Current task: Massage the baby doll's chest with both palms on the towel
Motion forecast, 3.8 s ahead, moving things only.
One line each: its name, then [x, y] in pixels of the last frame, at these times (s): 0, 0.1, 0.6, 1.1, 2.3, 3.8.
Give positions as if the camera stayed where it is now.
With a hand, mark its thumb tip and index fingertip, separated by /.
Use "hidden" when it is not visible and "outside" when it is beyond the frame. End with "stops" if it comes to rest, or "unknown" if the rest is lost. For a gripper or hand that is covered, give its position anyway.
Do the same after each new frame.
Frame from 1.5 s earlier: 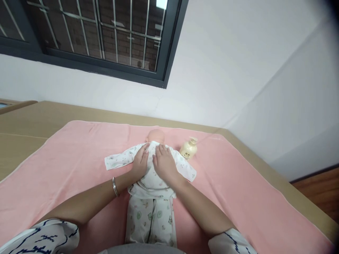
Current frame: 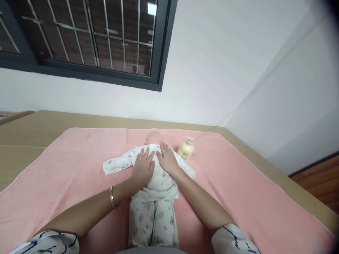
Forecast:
left hand: [152, 160]/[154, 151] [152, 159]/[153, 150] [149, 155]/[149, 147] [149, 154]/[150, 146] [149, 153]/[150, 147] [151, 155]/[152, 147]
right hand: [157, 152]/[159, 145] [156, 155]/[158, 147] [156, 153]/[157, 145] [154, 160]/[154, 151] [150, 160]/[150, 152] [155, 155]/[154, 147]

